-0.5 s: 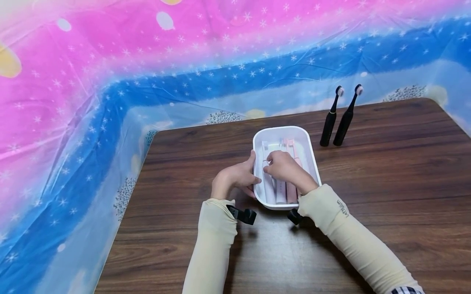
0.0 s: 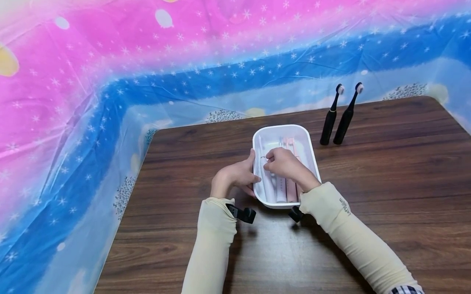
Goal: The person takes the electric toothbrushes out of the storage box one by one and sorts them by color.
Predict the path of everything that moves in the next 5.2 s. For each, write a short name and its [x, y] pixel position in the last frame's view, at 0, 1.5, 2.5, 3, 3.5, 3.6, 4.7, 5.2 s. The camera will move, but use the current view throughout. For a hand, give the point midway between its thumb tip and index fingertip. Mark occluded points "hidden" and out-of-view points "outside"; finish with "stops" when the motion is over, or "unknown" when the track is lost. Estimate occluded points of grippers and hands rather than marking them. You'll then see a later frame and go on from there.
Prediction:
white electric toothbrush: [266, 171] [266, 160] [291, 138] [314, 127] [342, 122] [342, 123] [332, 144] [332, 144]
right hand: [260, 162] [259, 156] [285, 139] [306, 128] [330, 125] [331, 128] [324, 146] [323, 147]

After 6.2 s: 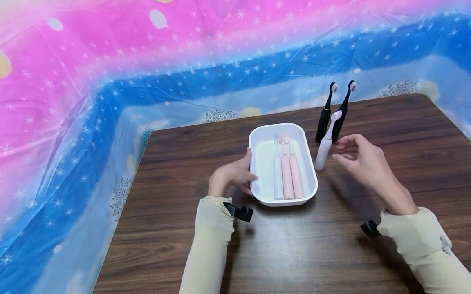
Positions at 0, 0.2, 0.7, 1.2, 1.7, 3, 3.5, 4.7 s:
white electric toothbrush: [277, 169] [277, 169] [277, 169] [277, 169] [277, 169] [266, 169] [264, 169] [260, 165]
right hand: [328, 149] [326, 151] [311, 156] [290, 162] [273, 174] [261, 175] [261, 172] [256, 170]

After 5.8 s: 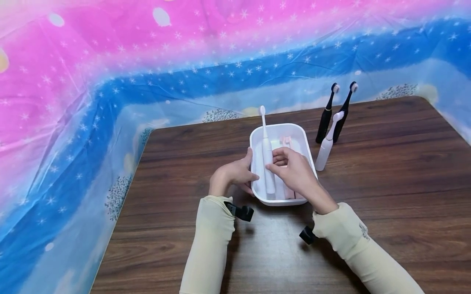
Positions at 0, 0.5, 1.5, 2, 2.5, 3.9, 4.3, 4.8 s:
white electric toothbrush: [267, 152] [273, 148] [290, 148] [299, 145] [310, 144] [352, 137] [347, 141] [344, 143]
right hand: [263, 160] [269, 158] [285, 160] [293, 158] [302, 157] [338, 148] [335, 150] [332, 151]

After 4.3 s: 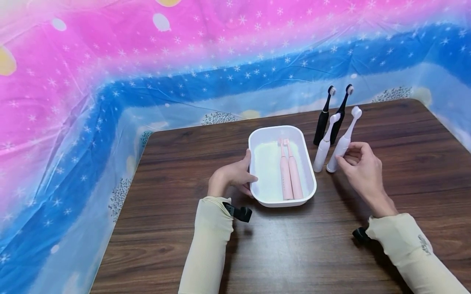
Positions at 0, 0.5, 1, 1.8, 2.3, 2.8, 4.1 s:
right hand: [332, 151] [330, 152] [329, 153] [331, 154] [337, 152] [332, 154] [288, 162]

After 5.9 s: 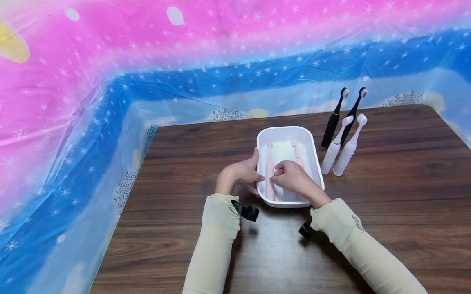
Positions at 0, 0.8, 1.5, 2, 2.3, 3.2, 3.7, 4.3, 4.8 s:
pink electric toothbrush: [270, 171] [270, 164] [278, 153] [291, 151] [304, 150] [349, 152] [379, 145] [387, 135] [371, 132]
right hand: [267, 173] [265, 166] [272, 158] [284, 158] [296, 159] [337, 161] [361, 156] [369, 142] [358, 137]

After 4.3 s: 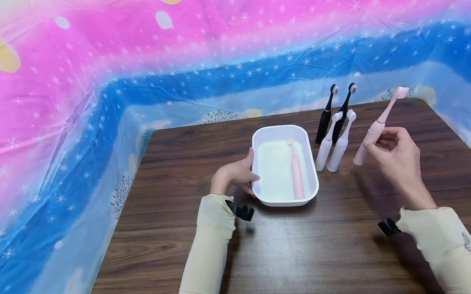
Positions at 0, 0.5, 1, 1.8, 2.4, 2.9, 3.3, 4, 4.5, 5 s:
pink electric toothbrush: [376, 130] [361, 127] stops
right hand: [360, 138] [349, 133] [348, 133] [349, 133] [351, 136] [355, 140] [351, 146] [318, 158] [288, 162] [282, 175]

